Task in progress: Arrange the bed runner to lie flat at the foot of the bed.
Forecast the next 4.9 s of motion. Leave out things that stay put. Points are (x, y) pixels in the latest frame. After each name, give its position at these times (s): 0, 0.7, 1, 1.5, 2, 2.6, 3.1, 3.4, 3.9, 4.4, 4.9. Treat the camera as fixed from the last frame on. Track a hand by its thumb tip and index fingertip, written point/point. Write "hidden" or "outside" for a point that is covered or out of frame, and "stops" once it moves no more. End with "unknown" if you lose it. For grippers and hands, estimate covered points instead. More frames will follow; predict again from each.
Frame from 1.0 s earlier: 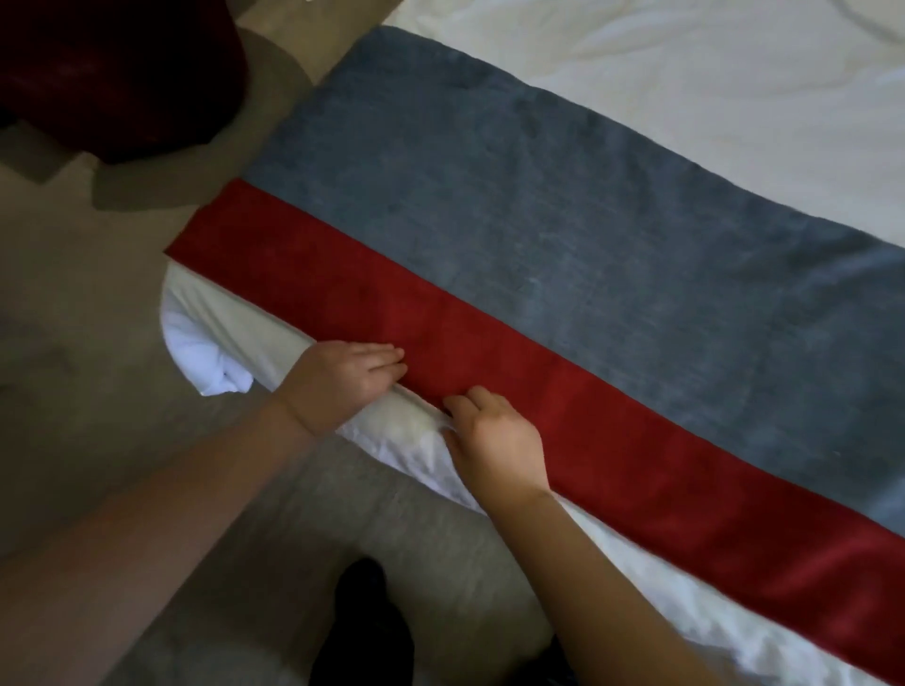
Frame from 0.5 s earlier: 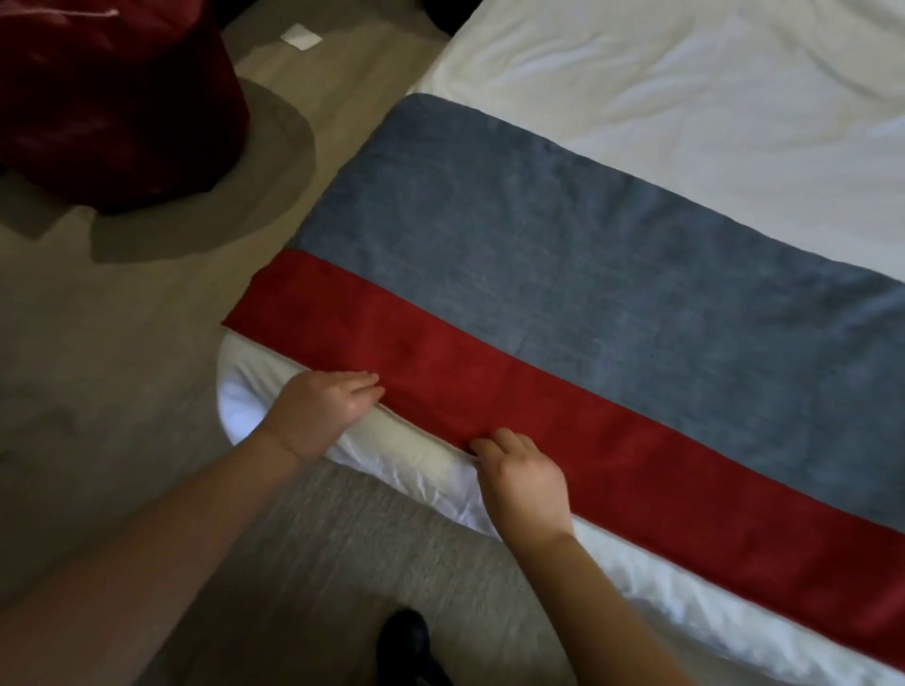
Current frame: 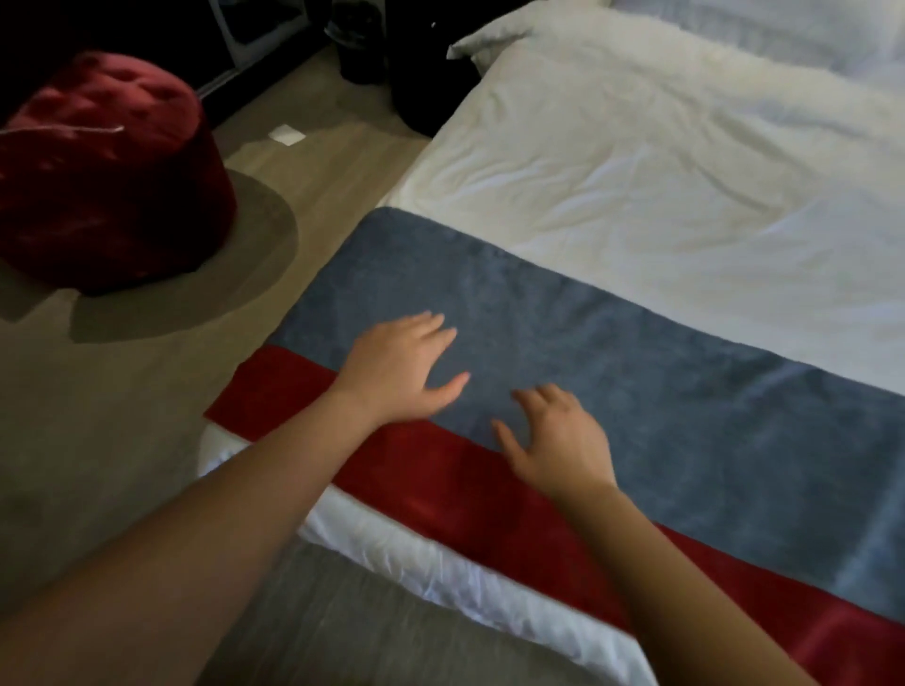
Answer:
blue-grey bed runner with red stripe: (608, 446) (608, 446) (608, 446) (624, 542) (628, 553) (700, 588) (713, 593) (719, 596) (714, 575) (755, 607) (746, 597)
left hand: (461, 375)/(446, 335) (862, 427)/(828, 375) (865, 399)/(831, 365) (755, 374)/(748, 343) (764, 382)/(754, 354) (896, 420)/(873, 396) outside outside outside outside outside
right hand: (494, 424)/(515, 402) outside outside (765, 384)/(774, 356) (854, 411)/(863, 389) outside outside outside outside outside outside

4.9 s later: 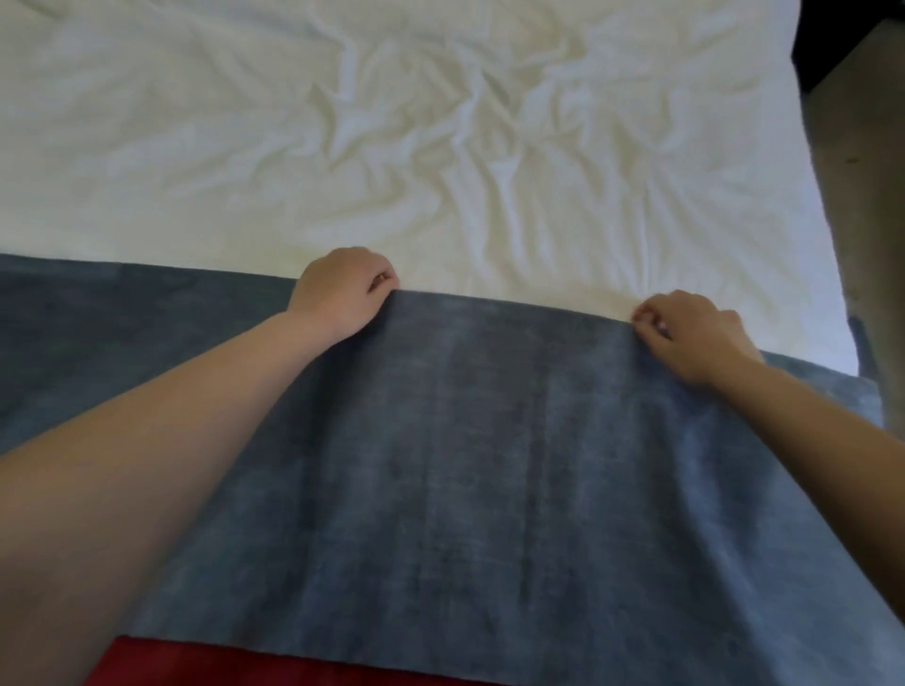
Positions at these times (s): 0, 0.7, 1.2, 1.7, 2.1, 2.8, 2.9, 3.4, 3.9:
blue-grey bed runner with red stripe: (325, 509) (131, 480) outside outside outside outside outside outside outside
left hand: (387, 277)/(392, 290) (149, 261)/(149, 266) outside outside outside outside outside outside outside
right hand: (642, 318)/(636, 323) (312, 290)/(322, 295) (55, 240)/(82, 264) outside outside outside outside outside outside

